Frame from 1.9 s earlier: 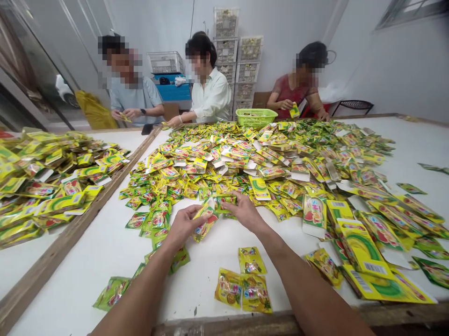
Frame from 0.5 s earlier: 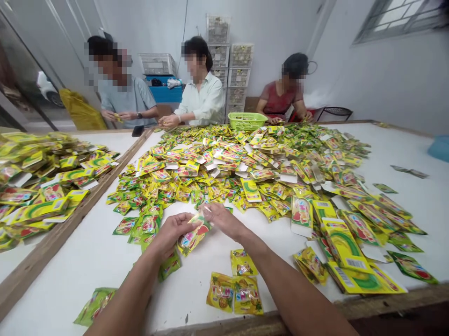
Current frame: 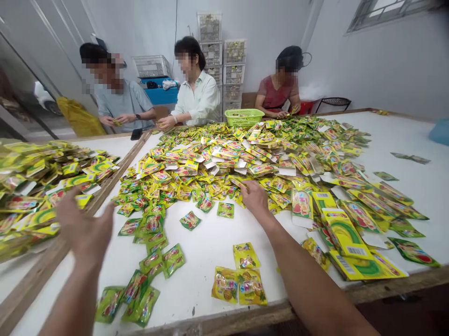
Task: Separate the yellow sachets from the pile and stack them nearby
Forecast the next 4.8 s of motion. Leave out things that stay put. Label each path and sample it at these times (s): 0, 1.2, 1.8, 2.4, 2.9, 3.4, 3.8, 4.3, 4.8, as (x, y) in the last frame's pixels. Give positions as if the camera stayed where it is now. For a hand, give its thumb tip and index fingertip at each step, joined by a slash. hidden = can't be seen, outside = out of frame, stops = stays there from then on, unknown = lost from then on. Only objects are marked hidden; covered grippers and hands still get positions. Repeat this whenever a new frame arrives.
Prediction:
yellow watermelon-print carton: hidden (194, 220) (197, 228) (196, 230) (197, 233) (196, 230) (194, 227) (194, 227) (196, 231)
small yellow sachet: hidden (242, 195) (212, 207) (215, 215) (212, 220) hidden hidden hidden hidden
small yellow-green sachet: hidden hidden hidden hidden hidden hidden (229, 205) (222, 200) (214, 211)
right hand: (242, 188)/(239, 184) (239, 197)/(241, 191) (209, 207)/(221, 207) (215, 210)/(211, 211) (209, 208)/(209, 208) (228, 207)/(224, 196) (237, 202)/(232, 200) (227, 202)/(220, 205) (209, 206)/(210, 207)

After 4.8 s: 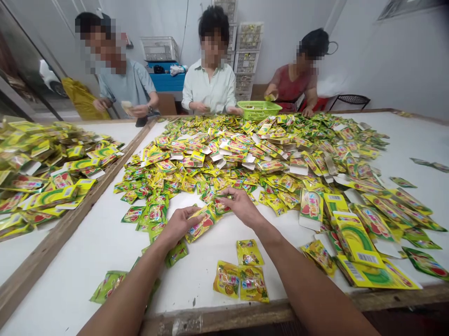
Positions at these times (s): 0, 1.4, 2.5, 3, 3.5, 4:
yellow watermelon-print carton: (201, 224) (197, 227) (193, 219) (193, 222) hidden hidden
left hand: (207, 216)/(209, 212) (204, 216)/(205, 211) (198, 208)/(200, 202) (201, 214)/(202, 216) unknown
right hand: (216, 200)/(217, 201) (211, 211)/(213, 199) (199, 213)/(201, 214) (212, 202)/(208, 208) (226, 213)/(226, 202) (228, 198)/(228, 194)

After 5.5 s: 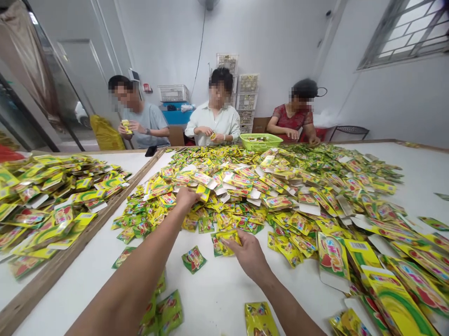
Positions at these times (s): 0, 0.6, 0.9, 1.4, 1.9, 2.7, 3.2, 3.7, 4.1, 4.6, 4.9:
yellow watermelon-print carton: (199, 191) (197, 231) (201, 251) (199, 248) (211, 266) (205, 261) (203, 264) hidden hidden hidden hidden
left hand: (207, 192)/(198, 194) (191, 241)/(187, 232) (200, 245)/(204, 240) (204, 253)/(205, 245) (213, 268)/(215, 257) (208, 256)/(211, 248) (211, 263)/(214, 253) unknown
right hand: (225, 237)/(230, 244) (224, 245)/(229, 247) (223, 244)/(222, 242) (232, 233)/(232, 231) (229, 240)/(228, 240) (218, 242)/(222, 245) (205, 256)/(204, 261) (233, 229)/(229, 219) (222, 228)/(222, 230) (237, 244)/(236, 230) (240, 239)/(247, 243)

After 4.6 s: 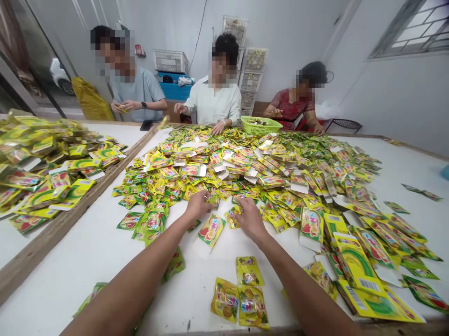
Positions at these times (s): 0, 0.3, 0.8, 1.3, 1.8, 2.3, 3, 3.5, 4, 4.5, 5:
yellow watermelon-print carton: (210, 231) (210, 231) (210, 231) (210, 231) (210, 231) (210, 231) (222, 233) (209, 239) (214, 239) (219, 243) (220, 238)
bunch of yellow sachets: (234, 217) (238, 215) (226, 221) (221, 224) (222, 225) (224, 222) (234, 213) (234, 213) (229, 214) (228, 224) (221, 220)
left hand: (216, 206)/(210, 200) (221, 217)/(211, 207) (221, 221)/(221, 213) (224, 219)/(217, 213) (219, 215)/(212, 217) (218, 211)/(210, 209) (206, 228)/(212, 207) (199, 250)/(193, 226) (207, 233)/(196, 235) (214, 234)/(207, 233) (212, 225)/(209, 221)
right hand: (233, 213)/(233, 202) (238, 208)/(243, 212) (225, 218)/(227, 217) (220, 221)/(222, 219) (220, 221)/(222, 217) (219, 219)/(219, 215) (235, 212)/(236, 205) (236, 211)/(234, 207) (229, 212)/(228, 207) (226, 219)/(224, 218) (220, 218)/(225, 219)

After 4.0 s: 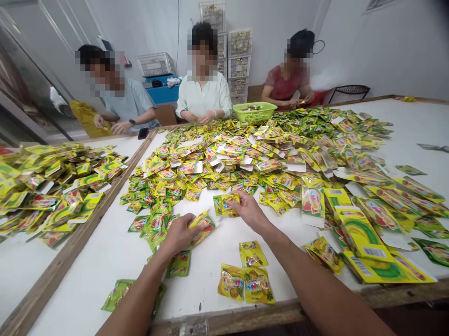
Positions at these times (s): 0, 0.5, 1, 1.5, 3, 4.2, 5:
yellow watermelon-print carton: (201, 228) (204, 229) (198, 223) (193, 227) (7, 272) stops
bunch of yellow sachets: (226, 204) (226, 214) (218, 211) hidden hidden hidden hidden
bunch of green and yellow sachets: hidden hidden hidden hidden hidden (236, 199) (226, 202)
small green watermelon sachet: hidden hidden hidden hidden (221, 213) (203, 233) (203, 233)
left hand: (207, 224)/(198, 228) (213, 225)/(207, 225) (208, 217)/(207, 214) (206, 217)/(207, 214) (94, 204)/(77, 203) (198, 201)/(192, 207) (222, 204)/(220, 206)
right hand: (225, 202)/(225, 198) (223, 209)/(222, 209) (217, 209)/(222, 210) (214, 213)/(214, 220) (216, 213)/(220, 215) (235, 196)/(237, 197) (226, 198)/(232, 204)

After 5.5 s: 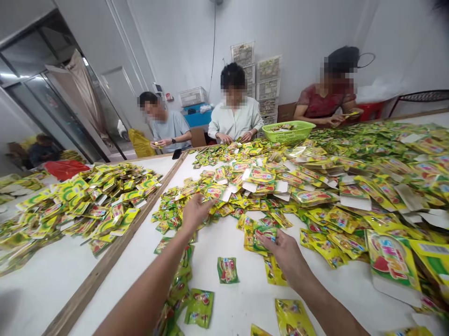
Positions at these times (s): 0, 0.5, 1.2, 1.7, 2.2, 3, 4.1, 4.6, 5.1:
yellow watermelon-print carton: (213, 194) (230, 232) (238, 236) (240, 263) (237, 268) (236, 274) hidden (101, 250) (101, 250)
bunch of green and yellow sachets: (260, 236) (262, 238) (267, 235) (264, 239) (253, 246) (251, 258) hidden hidden hidden
small green watermelon sachet: (227, 270) (227, 270) (227, 270) (227, 270) (227, 270) (227, 270) (227, 270) (225, 270) (241, 258)
small yellow sachet: hidden hidden hidden hidden hidden hidden (277, 256) (268, 257) (261, 254)
left hand: (215, 200)/(204, 199) (218, 217)/(223, 216) (243, 246)/(228, 228) (242, 253)/(236, 254) (242, 261)/(238, 255) (240, 265)/(241, 258) unknown
right hand: (257, 236)/(259, 234) (261, 234)/(262, 232) (266, 234)/(265, 232) (260, 240)/(257, 237) (247, 247)/(256, 251) (248, 258)/(249, 261) (281, 260)/(287, 252) (265, 265)/(273, 252) unknown

